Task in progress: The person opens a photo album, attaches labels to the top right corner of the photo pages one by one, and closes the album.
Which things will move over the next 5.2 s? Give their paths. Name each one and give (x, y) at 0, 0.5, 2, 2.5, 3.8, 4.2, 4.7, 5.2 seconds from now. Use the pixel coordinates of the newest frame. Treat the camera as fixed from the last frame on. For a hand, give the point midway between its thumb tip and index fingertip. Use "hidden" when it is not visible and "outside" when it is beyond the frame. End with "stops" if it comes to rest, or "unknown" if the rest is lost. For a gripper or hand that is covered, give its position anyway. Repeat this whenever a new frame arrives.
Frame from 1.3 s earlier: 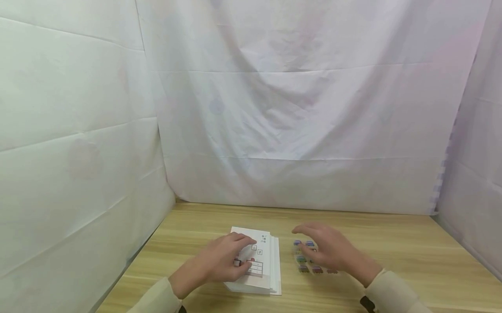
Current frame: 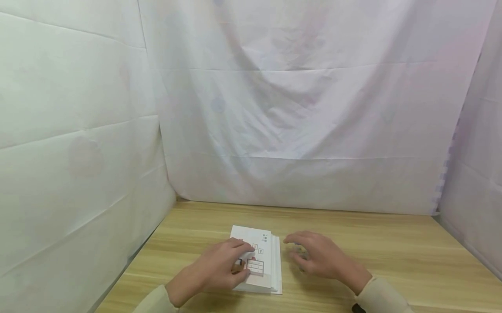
white photo album: (254, 260) (254, 260) (254, 259) (253, 258) (251, 258) (247, 257) (243, 255) (239, 255)
left hand: (251, 263) (253, 267) (253, 272) (254, 269) (240, 250) (224, 246) (210, 246) (197, 247)
right hand: (289, 251) (286, 257) (272, 262) (270, 261) (267, 261) stops

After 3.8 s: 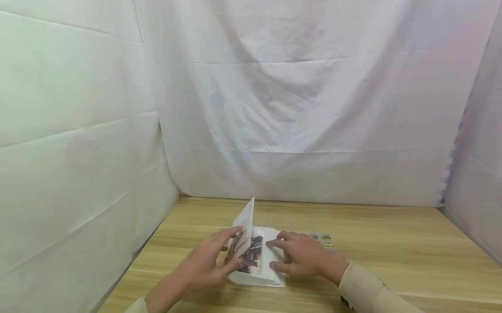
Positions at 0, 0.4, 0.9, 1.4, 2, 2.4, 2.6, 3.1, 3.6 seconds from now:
white photo album: (253, 254) (249, 253) (244, 251) (241, 251) stops
left hand: (242, 247) (226, 243) (212, 242) (199, 244) (193, 253) (193, 264) (190, 275) (193, 279) (196, 267)

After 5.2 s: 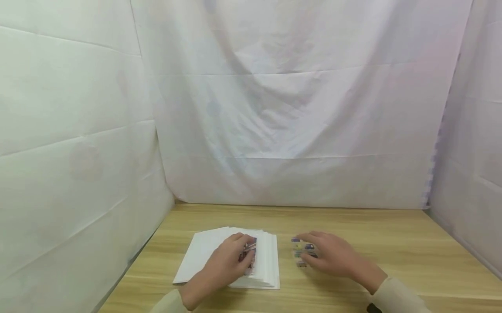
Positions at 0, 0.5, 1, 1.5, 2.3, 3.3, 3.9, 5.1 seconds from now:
blue car sticker: (295, 240) (295, 240) (295, 240) (295, 240) (295, 240) (295, 240) (292, 236) (292, 225)
left hand: (255, 250) (269, 247) (283, 249) (290, 250) (289, 254) (293, 262) (295, 260) (293, 241)
right hand: (299, 250) (311, 254) (321, 255) (325, 256) (324, 258) (325, 254) (322, 252) (328, 246)

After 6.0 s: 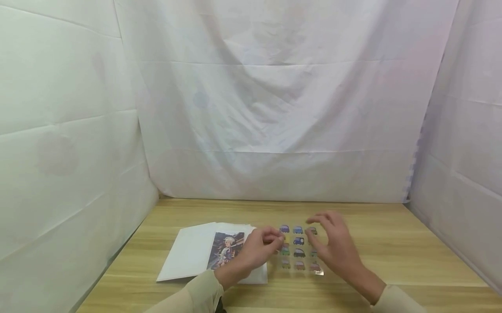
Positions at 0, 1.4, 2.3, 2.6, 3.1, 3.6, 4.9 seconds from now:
clear sheet of car stickers: (300, 249) (297, 258) (296, 262) (296, 262) (300, 257) (298, 253) (298, 251)
blue car sticker: (284, 229) hidden hidden hidden (292, 232) (295, 230) (300, 228)
right hand: (307, 230) (285, 243) (287, 244) (289, 242) (294, 234) (299, 233) (307, 230)

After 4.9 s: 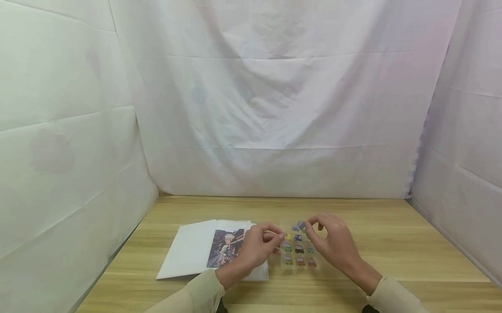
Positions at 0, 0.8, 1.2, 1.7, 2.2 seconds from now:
left hand: (284, 238) (278, 242) (279, 244) (287, 247) (276, 249)

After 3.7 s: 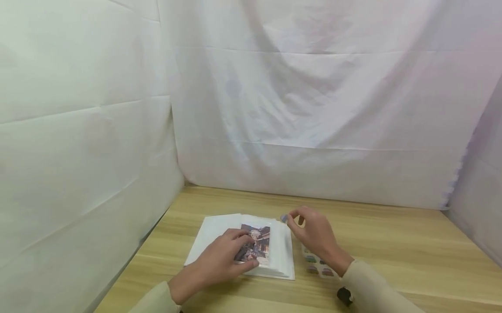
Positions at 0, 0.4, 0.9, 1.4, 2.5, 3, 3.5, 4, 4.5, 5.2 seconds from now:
blue car sticker: (282, 219) (275, 218) (274, 218) hidden (265, 222) stops

